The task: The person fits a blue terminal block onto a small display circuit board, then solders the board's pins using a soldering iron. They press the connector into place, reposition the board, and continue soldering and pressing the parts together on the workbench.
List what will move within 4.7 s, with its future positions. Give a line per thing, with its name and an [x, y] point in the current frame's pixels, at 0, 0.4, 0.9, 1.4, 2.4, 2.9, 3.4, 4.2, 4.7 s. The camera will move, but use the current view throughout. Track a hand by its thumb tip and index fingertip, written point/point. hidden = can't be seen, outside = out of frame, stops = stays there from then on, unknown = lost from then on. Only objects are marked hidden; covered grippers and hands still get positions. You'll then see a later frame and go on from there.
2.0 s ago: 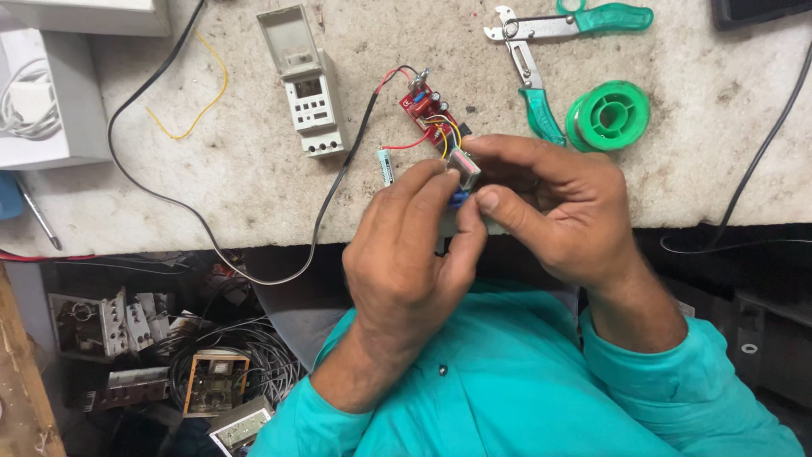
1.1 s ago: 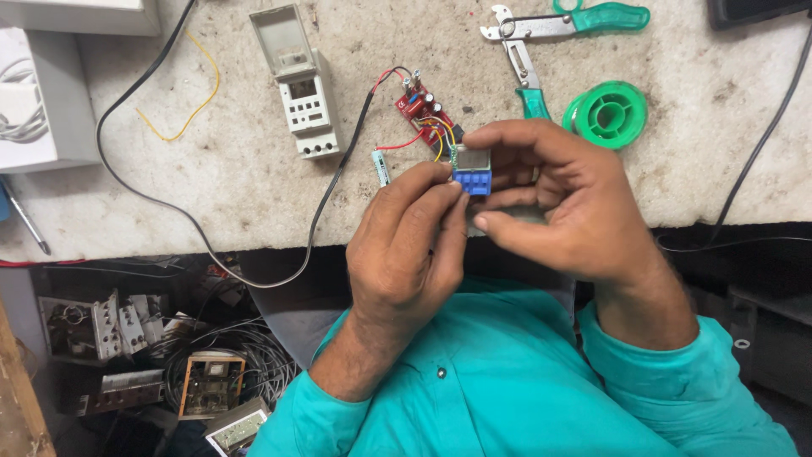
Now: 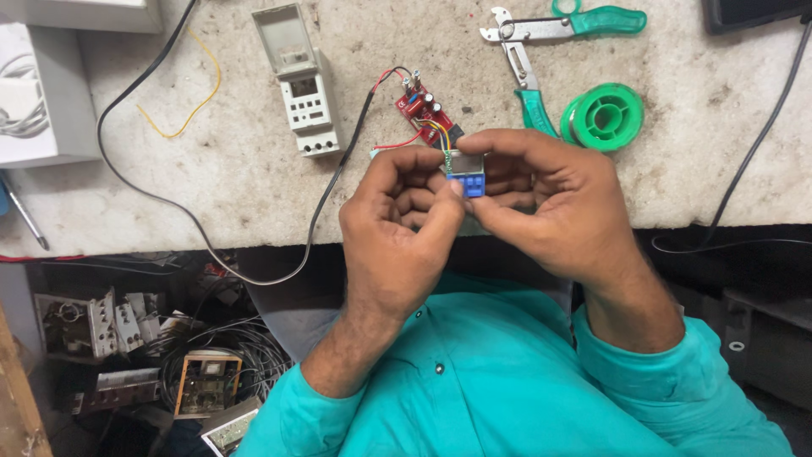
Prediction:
left hand: [454, 188]/[440, 160] [459, 181]/[440, 165] [456, 185]/[440, 175] [459, 189]/[453, 171] [459, 206]/[456, 191] [469, 207]/[465, 186] [452, 210]/[443, 166] [441, 187]/[445, 194] [446, 185]/[450, 190]
right hand: [475, 200]/[467, 142] [474, 200]/[466, 144] [472, 198]/[464, 143] [473, 200]/[463, 145] [472, 203]/[462, 143] [475, 203]/[463, 143] [475, 203]/[463, 144] [477, 201]/[466, 138] [480, 180]/[466, 137]

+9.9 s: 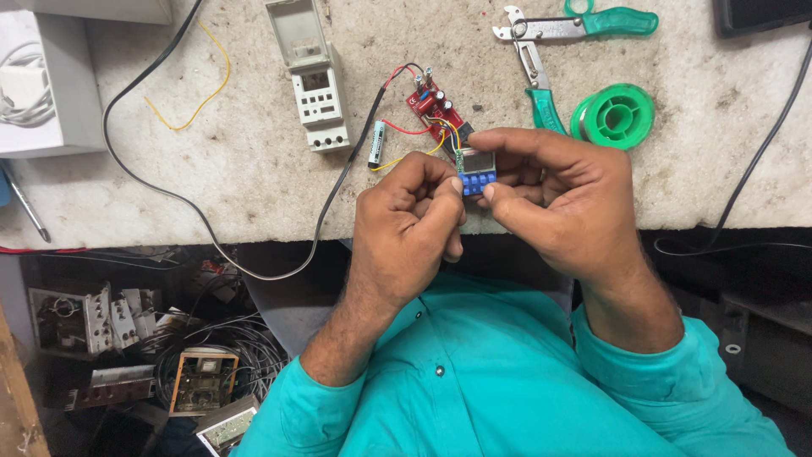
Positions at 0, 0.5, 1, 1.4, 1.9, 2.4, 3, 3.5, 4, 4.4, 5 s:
right hand: [490, 190]/[478, 140] [496, 186]/[479, 140] [488, 180]/[479, 139] [488, 177]/[478, 140] [480, 175]/[475, 137] [475, 192]/[473, 141] [473, 191]/[473, 139] [471, 193]/[471, 140] [471, 180]/[474, 137] [473, 181]/[473, 138] [472, 192]/[472, 141]

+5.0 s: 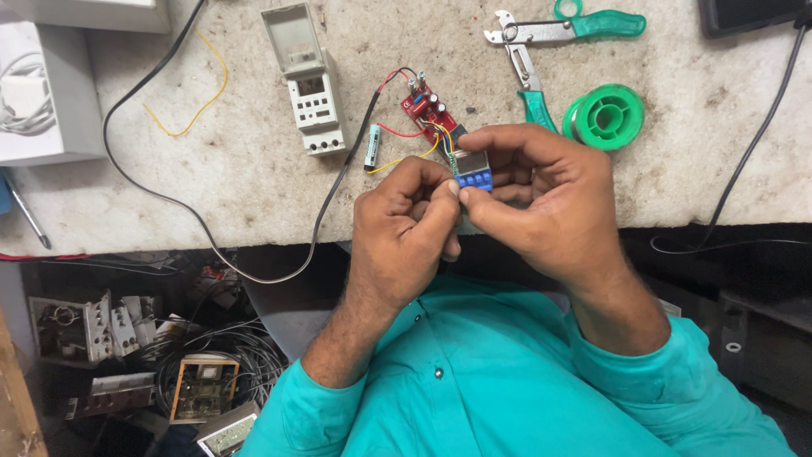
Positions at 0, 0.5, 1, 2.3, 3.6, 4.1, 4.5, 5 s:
blue terminal block: [475, 182] [472, 185] [470, 186] [466, 186] [446, 191] [438, 193] [440, 188] [424, 184]
small green display circuit board: [471, 163] [472, 163] [474, 165] [474, 165] [450, 169] [447, 172] [448, 166] [434, 163]
red circuit board with wires: [431, 116] [431, 116] [431, 116] [431, 116] [431, 116] [431, 116] [430, 113] [434, 89]
left hand: [452, 187]/[456, 195] [454, 189]/[458, 196] [456, 188]/[459, 196] [454, 189]/[456, 198] [397, 215]/[382, 201] [409, 215]/[393, 199] [462, 198]/[421, 177] [441, 190]/[409, 189]
right hand: [468, 193]/[467, 143] [489, 182]/[470, 141] [483, 177]/[472, 142] [478, 180]/[471, 143] [459, 203]/[449, 158] [467, 213]/[452, 135] [475, 165]/[452, 127] [498, 105]/[477, 86]

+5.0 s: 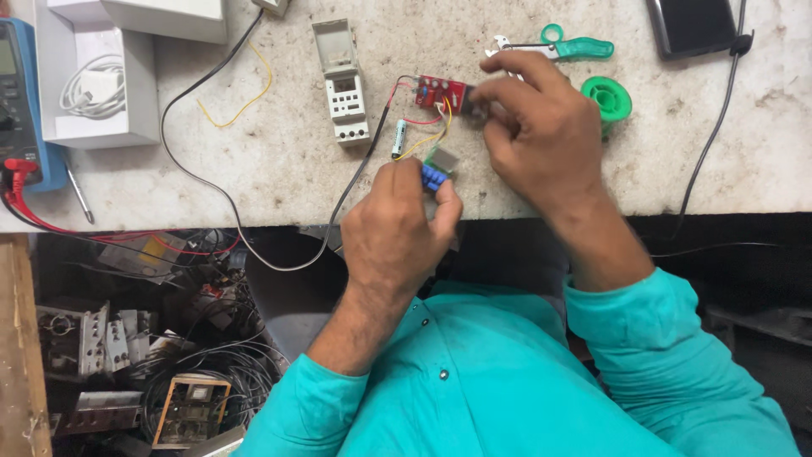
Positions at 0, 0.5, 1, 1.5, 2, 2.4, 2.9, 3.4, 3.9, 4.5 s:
blue terminal block: [433, 178] [443, 170] [443, 175] [454, 151] stops
small green display circuit board: [441, 160] [457, 142] [457, 141] [460, 133] stops
left hand: [447, 185]/[419, 183] [452, 189]/[430, 158] [438, 189]/[427, 174] [445, 164]/[437, 141] [442, 181]/[434, 149] [434, 184]/[433, 170] [442, 175]/[434, 162] [441, 164]/[437, 158] [442, 164]/[438, 158] [447, 184]/[452, 158]
right hand: [497, 112]/[480, 94] [480, 157]/[476, 125] [472, 178]/[468, 119] [467, 181]/[468, 119] [468, 177]/[471, 116] [524, 187]/[535, 163] [528, 184]/[546, 146] [472, 168]/[478, 127] [470, 164]/[472, 127] [468, 166]/[471, 128]

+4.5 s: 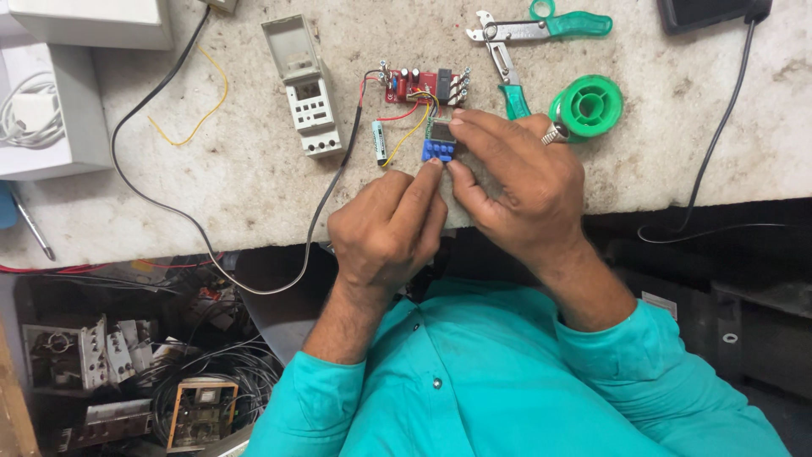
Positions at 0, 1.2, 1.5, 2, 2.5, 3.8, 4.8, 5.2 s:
blue terminal block: [439, 150] [438, 150] [441, 154] [444, 172] stops
small green display circuit board: [441, 131] [442, 133] [446, 136] [445, 153] stops
left hand: [434, 187]/[436, 160] [424, 167]/[419, 148] [425, 167]/[419, 153] [430, 186]/[425, 176] [430, 191]/[426, 183] [442, 193]/[442, 172] [426, 187]/[426, 165] [427, 185]/[423, 174]
right hand: [455, 166]/[455, 126] [453, 167]/[459, 119] [453, 167]/[462, 123] [453, 187]/[461, 150] [453, 188]/[459, 149] [452, 197]/[461, 144] [448, 196]/[462, 145] [446, 195]/[460, 146]

